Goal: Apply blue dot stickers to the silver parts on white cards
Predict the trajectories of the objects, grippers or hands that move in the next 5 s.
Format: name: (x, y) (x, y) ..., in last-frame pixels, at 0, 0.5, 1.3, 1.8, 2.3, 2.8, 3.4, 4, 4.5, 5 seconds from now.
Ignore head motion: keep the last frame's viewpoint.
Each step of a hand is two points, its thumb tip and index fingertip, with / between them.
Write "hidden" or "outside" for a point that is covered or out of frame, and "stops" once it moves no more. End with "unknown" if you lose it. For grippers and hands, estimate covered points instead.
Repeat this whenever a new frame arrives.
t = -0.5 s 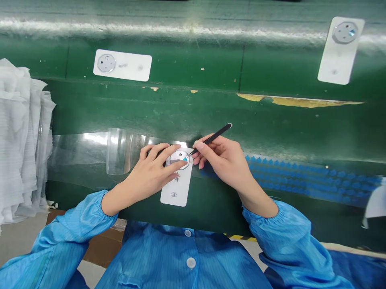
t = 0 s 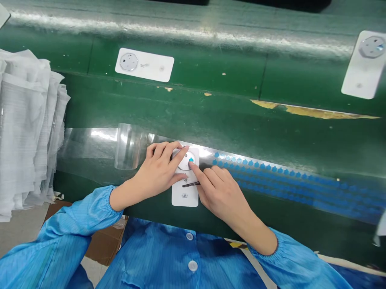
white card with silver disc: (185, 176) (185, 176) (184, 181) (183, 181) (210, 207) outside stops
white card with silver disc: (145, 65) (145, 65) (145, 65) (145, 65) (145, 65) (145, 65) (194, 61) (203, 60) hidden (237, 201)
black tweezers: (192, 184) (189, 180) (186, 179) (180, 202) (221, 153) (272, 93) (227, 155) (300, 173) outside (305, 148)
left hand: (186, 174)/(186, 149) (186, 174)/(185, 149) (181, 177)/(183, 149) (167, 161)/(180, 144) (150, 99)/(121, 72) (162, 83)/(138, 63) (169, 77)/(146, 59) (181, 54)/(154, 49) (282, 25)/outside (197, 158)/(205, 138)
right hand: (200, 178)/(191, 165) (202, 176)/(192, 160) (203, 177)/(186, 161) (182, 193)/(175, 181) (234, 217)/(218, 210) (285, 82)/(276, 73) (228, 148)/(230, 130) (294, 169)/(268, 171) outside/(327, 182) (301, 148)/(262, 148)

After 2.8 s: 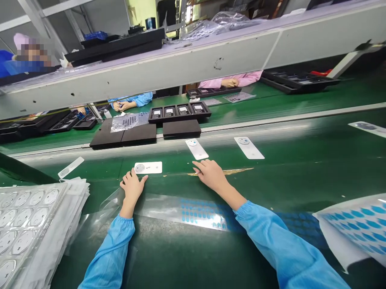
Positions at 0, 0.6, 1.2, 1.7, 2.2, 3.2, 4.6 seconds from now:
white card with silver disc: (148, 168) (153, 167) (155, 166) (165, 177) (172, 232) stops
black tweezers: (197, 172) (193, 213) (214, 211) (235, 207) (218, 197) (195, 196) (184, 197)
left hand: (145, 176)/(133, 169) (150, 171)/(137, 166) (152, 162)/(141, 162) (160, 166)/(154, 154) (171, 219)/(172, 202) (173, 232)/(175, 205) (173, 229)/(173, 205)
right hand: (197, 167)/(193, 164) (190, 207)/(188, 195) (204, 208)/(205, 216) (229, 192)/(221, 213) (210, 197)/(204, 202) (188, 198)/(188, 203) (174, 198)/(178, 206)

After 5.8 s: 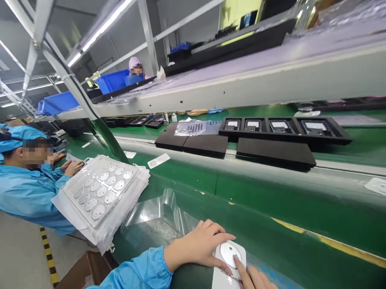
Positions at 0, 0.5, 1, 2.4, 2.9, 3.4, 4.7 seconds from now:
white card with silver disc: (229, 267) (231, 259) (239, 273) (216, 222) (212, 224) (208, 219) (277, 194)
white card with silver disc: (159, 161) (159, 161) (159, 161) (159, 161) (159, 161) (159, 161) (183, 164)
black tweezers: hidden hidden hidden (232, 266) (232, 266) (232, 266) (226, 260)
left hand: (236, 281)/(237, 239) (233, 281)/(229, 238) (239, 269)/(228, 231) (203, 198)/(196, 197) (198, 198)/(194, 196) (195, 191)/(193, 192) (178, 160)/(174, 159)

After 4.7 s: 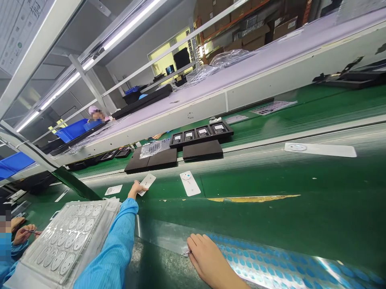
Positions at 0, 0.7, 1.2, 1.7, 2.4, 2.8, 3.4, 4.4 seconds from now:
white card with silver disc: (147, 184) (158, 230) (148, 227) (142, 235) (139, 239) (138, 239) (138, 236) (157, 224)
black tweezers: (188, 252) (188, 255) (192, 274) (193, 269) (195, 263) (197, 267) (196, 267) (214, 228)
left hand: (145, 181)/(143, 182) (174, 213)/(173, 205) (177, 224)/(179, 221) (184, 241)/(186, 239) (189, 259)/(187, 254) (191, 267)/(184, 256) (189, 265)/(182, 255) (190, 261)/(192, 233)
right hand: (193, 251)/(191, 253) (194, 252)/(192, 257) (193, 266)/(195, 272) (189, 256)/(195, 267) (191, 252)/(197, 264) (192, 255)/(197, 266) (191, 254)/(197, 266) (206, 228)/(209, 234)

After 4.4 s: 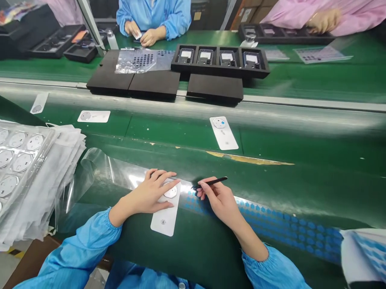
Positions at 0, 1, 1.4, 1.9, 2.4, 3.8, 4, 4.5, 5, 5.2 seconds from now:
white card with silver disc: (166, 208) (167, 207) (167, 205) (168, 204) (168, 204) (184, 219) stops
black tweezers: (210, 183) (200, 184) (196, 182) (196, 181) (196, 181) (204, 182) (203, 180) (201, 183) (200, 182) (198, 181)
left hand: (173, 205)/(180, 183) (170, 205)/(176, 186) (171, 205)/(177, 185) (171, 205)/(177, 185) (172, 206)/(177, 184) (170, 209)/(174, 192) (174, 216)/(174, 192) (183, 225)/(178, 192) (186, 225)/(176, 190) (186, 226)/(176, 191)
right hand: (203, 183)/(199, 185) (193, 183)/(190, 187) (186, 181)/(186, 186) (185, 181)/(186, 186) (185, 182)/(185, 186) (197, 180)/(190, 184) (197, 181)/(189, 184) (196, 183)/(187, 185) (196, 182)/(185, 183) (195, 182)/(184, 183)

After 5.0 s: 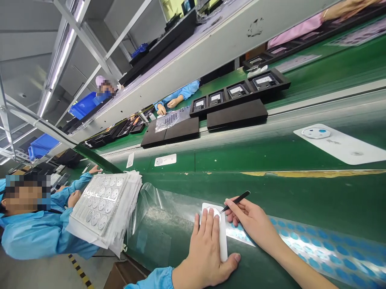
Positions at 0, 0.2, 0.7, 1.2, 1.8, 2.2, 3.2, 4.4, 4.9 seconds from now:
white card with silver disc: (217, 230) (217, 230) (218, 234) (217, 268) (199, 153) (203, 155) stops
white card with silver disc: (165, 160) (165, 160) (165, 160) (165, 160) (165, 160) (177, 159) (206, 224) stops
black tweezers: (235, 201) (235, 202) (236, 202) (247, 196) (257, 197) (255, 197) (251, 211) (231, 203) (231, 203)
left hand: (241, 260)/(219, 216) (242, 261)/(219, 216) (244, 275)/(218, 218) outside (201, 161)/(195, 151) (170, 156)/(163, 157) (217, 239)/(219, 209) stops
right hand: (225, 199)/(225, 206) (226, 199)/(225, 206) (225, 199)/(225, 206) (239, 192)/(234, 198) (247, 192)/(242, 196) (245, 192)/(240, 196) (239, 210)/(242, 218) (220, 204)/(226, 213) (219, 203)/(225, 212)

